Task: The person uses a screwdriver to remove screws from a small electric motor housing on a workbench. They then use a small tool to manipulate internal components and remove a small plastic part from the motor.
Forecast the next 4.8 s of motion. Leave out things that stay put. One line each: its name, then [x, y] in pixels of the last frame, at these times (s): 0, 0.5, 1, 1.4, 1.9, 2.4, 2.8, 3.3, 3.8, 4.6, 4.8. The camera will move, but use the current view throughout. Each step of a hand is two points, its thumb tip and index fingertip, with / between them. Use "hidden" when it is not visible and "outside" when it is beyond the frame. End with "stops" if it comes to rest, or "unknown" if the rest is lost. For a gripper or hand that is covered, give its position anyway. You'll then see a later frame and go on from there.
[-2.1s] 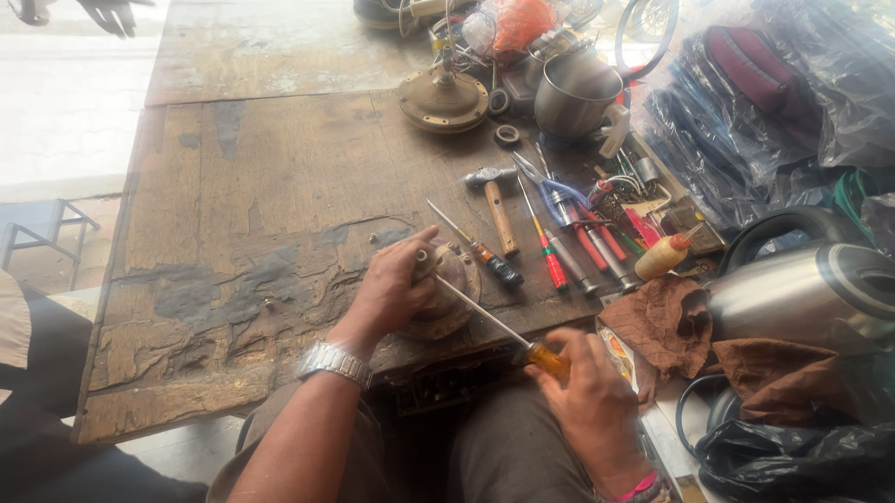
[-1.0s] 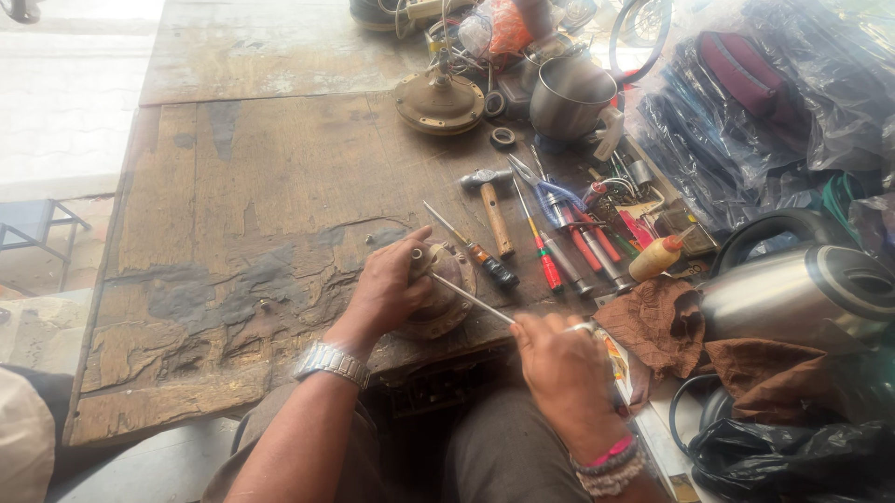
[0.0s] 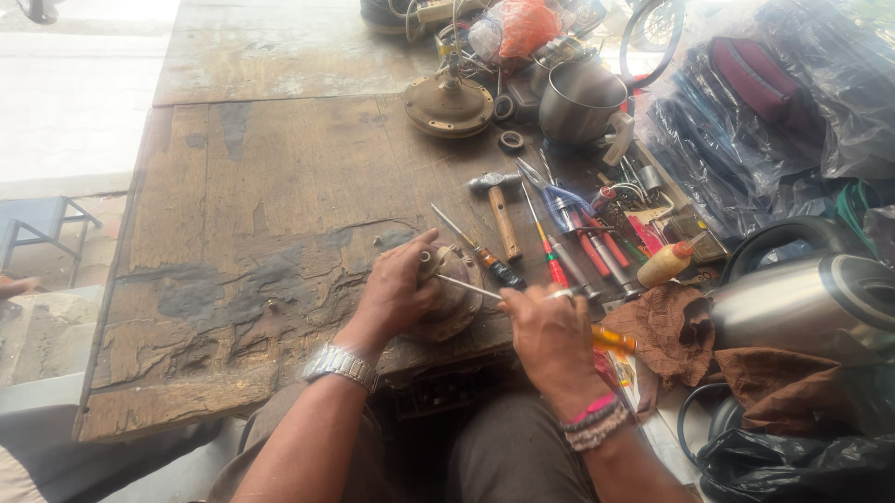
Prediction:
long orange-handled screwdriver: [531, 309] [589, 249] [579, 235] stops
small beige plastic connector: [434, 261] [434, 277] [440, 260] [444, 261] [377, 233] [377, 253] [367, 243] [381, 248] [381, 253] stops
left hand: [431, 280]/[433, 262] [442, 283]/[439, 255] [429, 291]/[428, 247] [433, 293]/[439, 249] [412, 238]/[380, 202] [376, 227]/[375, 228] [388, 233]/[371, 226] [375, 225]/[381, 234] [372, 221]/[376, 237] [373, 226]/[378, 249] [374, 226]/[381, 248]
right hand: [500, 304]/[506, 294] [547, 239]/[541, 231] [434, 274]/[441, 274] [441, 280]/[446, 273] [483, 261]/[486, 259] [523, 258]/[530, 248] [590, 267]/[597, 255] [585, 241]/[623, 224] [602, 220]/[617, 214] [431, 271]/[432, 262] [427, 276]/[431, 264]

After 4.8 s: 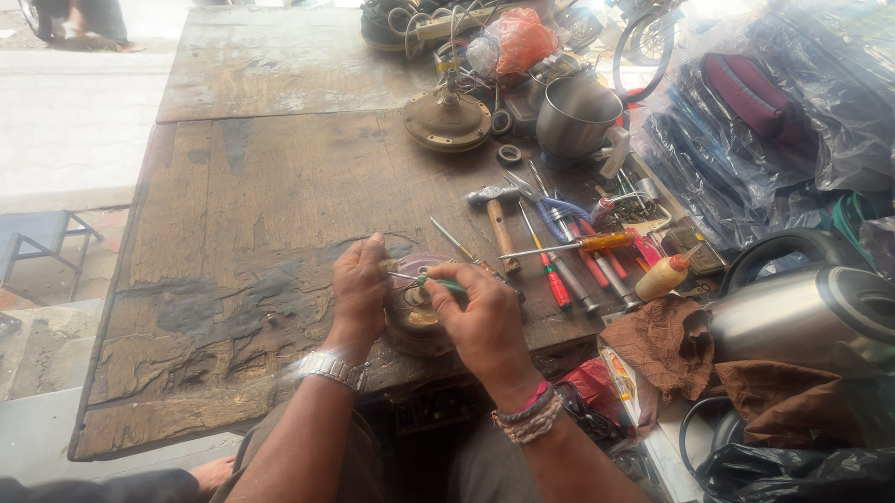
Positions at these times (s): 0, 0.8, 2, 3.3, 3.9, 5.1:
small green-handled screwdriver: [438, 282] [422, 284] [450, 289] [408, 292] hidden [443, 283]
left hand: [374, 236]/[381, 258] [370, 238]/[383, 256] [376, 236]/[384, 257] [383, 234]/[395, 258] [380, 231]/[392, 254] [401, 285]/[407, 257]
right hand: [427, 286]/[431, 274] [429, 275]/[436, 267] [434, 288]/[440, 279] [417, 295]/[407, 286] [423, 301]/[405, 276] [430, 289]/[434, 270]

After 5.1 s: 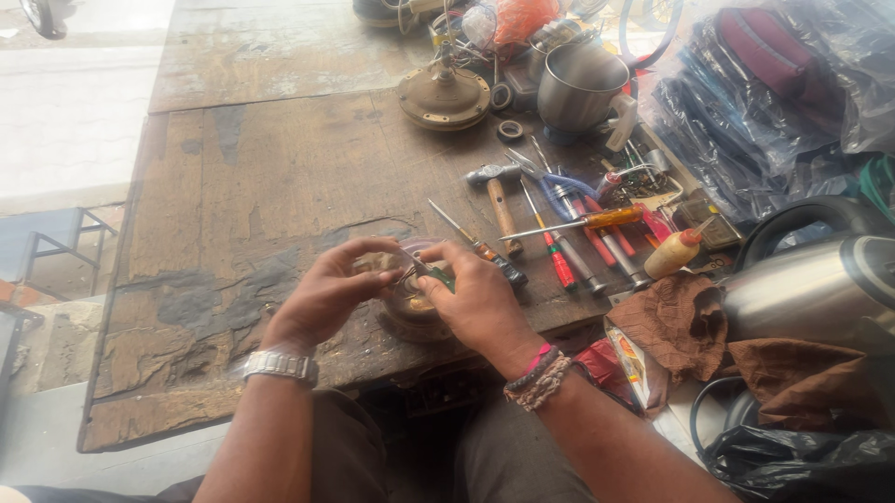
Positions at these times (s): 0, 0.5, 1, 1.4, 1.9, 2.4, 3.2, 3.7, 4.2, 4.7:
small green-handled screwdriver: [432, 272] [438, 278] [425, 277] [411, 280] [403, 282] [439, 272] [492, 258] [520, 244] [512, 250] [512, 250]
small beige plastic connector: [385, 261] [382, 258] [382, 261] [382, 267] [375, 268] [378, 267] [373, 260] [374, 249] [372, 248] [379, 251]
left hand: [389, 276]/[396, 246] [384, 266]/[397, 248] [389, 273]/[401, 255] [390, 276]/[404, 259] [393, 282]/[403, 267] [397, 284]/[404, 265] [393, 276]/[394, 252] [384, 255]/[383, 230] [380, 253]/[385, 230] [382, 261]/[388, 236]
right hand: [418, 279]/[423, 259] [416, 280]/[420, 262] [408, 283]/[411, 267] [407, 277]/[400, 265] [411, 287]/[405, 280] [408, 290]/[406, 275] [489, 273]/[493, 254] [516, 282]/[520, 257] [485, 313]/[484, 290] [437, 349]/[435, 320]

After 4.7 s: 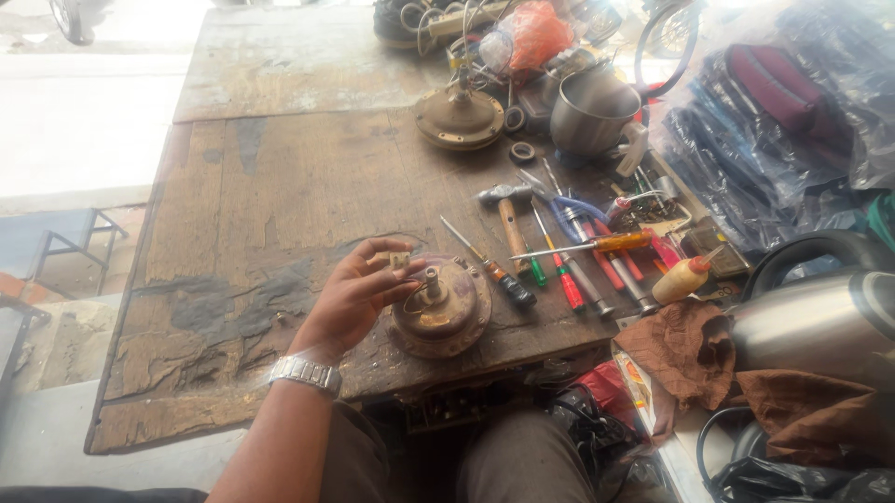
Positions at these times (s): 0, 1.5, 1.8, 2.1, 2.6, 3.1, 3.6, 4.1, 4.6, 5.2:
small yellow tester screwdriver: hidden hidden [468, 288] [470, 271] [463, 275] [466, 279] [468, 283] [450, 285] [436, 286] [433, 287]
left hand: [401, 271]/[406, 247] [400, 276]/[406, 250] [401, 275]/[407, 249] [401, 272]/[414, 251] [403, 268]/[418, 254] [407, 270]/[417, 253] [407, 276]/[416, 252] [402, 278]/[413, 257] [408, 283]/[417, 266] [411, 282]/[422, 262]
right hand: [457, 360]/[455, 331] [441, 373]/[454, 345] [461, 287]/[481, 273] [477, 273]/[483, 261] [475, 272]/[470, 267] [476, 270]/[472, 272] [476, 268]/[473, 275] [459, 290]/[452, 295] [444, 291]/[436, 297] [446, 293]/[450, 282]

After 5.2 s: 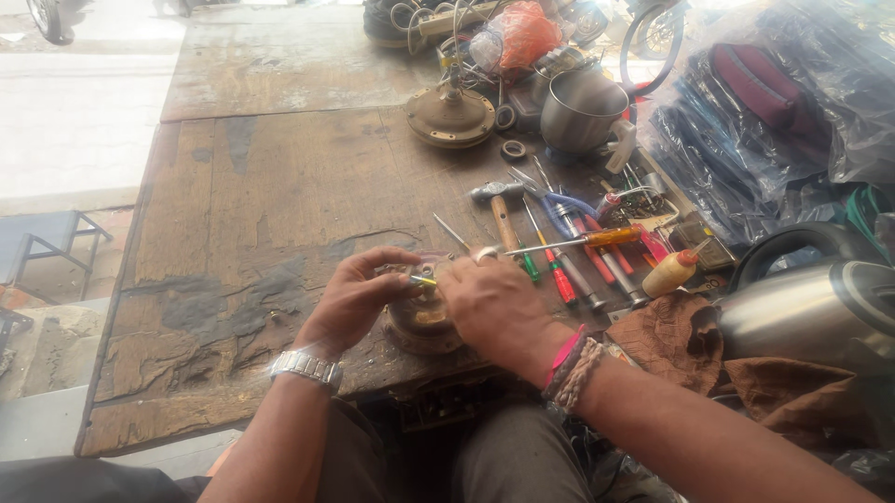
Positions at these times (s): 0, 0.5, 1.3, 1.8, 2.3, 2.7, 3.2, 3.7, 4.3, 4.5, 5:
small yellow tester screwdriver: [429, 282] [425, 275] [425, 277] [457, 266] [479, 261] [531, 295] hidden hidden [488, 296] stops
small beige plastic connector: [401, 272] [406, 272] [400, 273] [369, 250] [345, 263] [328, 273] stops
left hand: [407, 277]/[417, 258] [403, 276]/[413, 253] [400, 275]/[409, 255] [367, 254]/[371, 233] [326, 281]/[327, 262] [425, 289]/[411, 248] [397, 268]/[407, 265] [398, 268]/[407, 262] [451, 287]/[401, 233] [458, 277]/[408, 249] [451, 301]/[440, 256]
right hand: [443, 288]/[446, 276] [448, 276]/[445, 265] [438, 277]/[460, 261] [446, 275]/[462, 258] [466, 273]/[473, 263] [523, 306]/[527, 285] [472, 292]/[470, 272] [431, 302]/[436, 296] [472, 465]/[477, 454] [521, 324]/[526, 313] [492, 279]/[504, 259]

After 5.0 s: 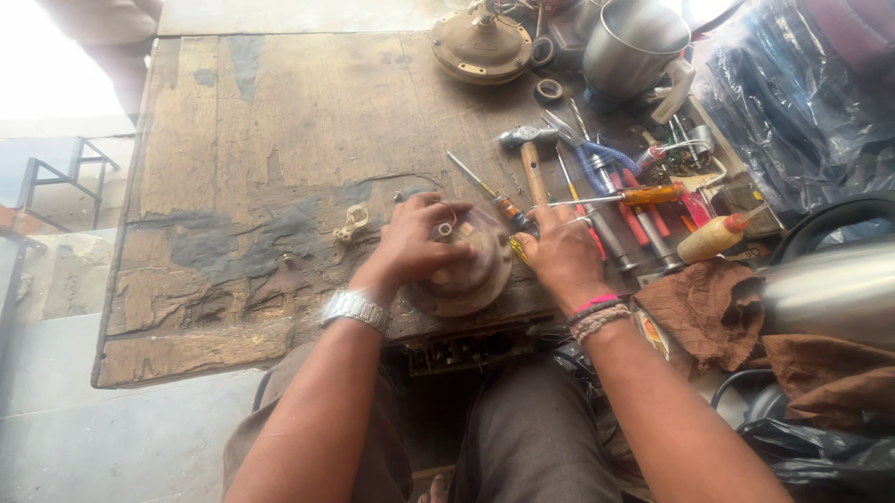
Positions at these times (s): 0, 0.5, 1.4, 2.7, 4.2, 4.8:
round motor housing with purple patches: [459, 263] [466, 261] [451, 262] [451, 262] [451, 260] [438, 249]
small yellow tester screwdriver: [517, 247] [517, 247] [517, 247] [517, 247] [556, 270] [528, 272]
left hand: [476, 257]/[467, 209] [484, 240]/[456, 201] [353, 231]/[326, 208] [264, 204]/[236, 189] [463, 226]/[451, 209] [436, 206]/[436, 201]
right hand: [520, 237]/[534, 217] [535, 203]/[541, 197] [463, 144]/[468, 141] [322, 252]/[322, 213] [563, 282]/[562, 262] [576, 254]/[580, 245]

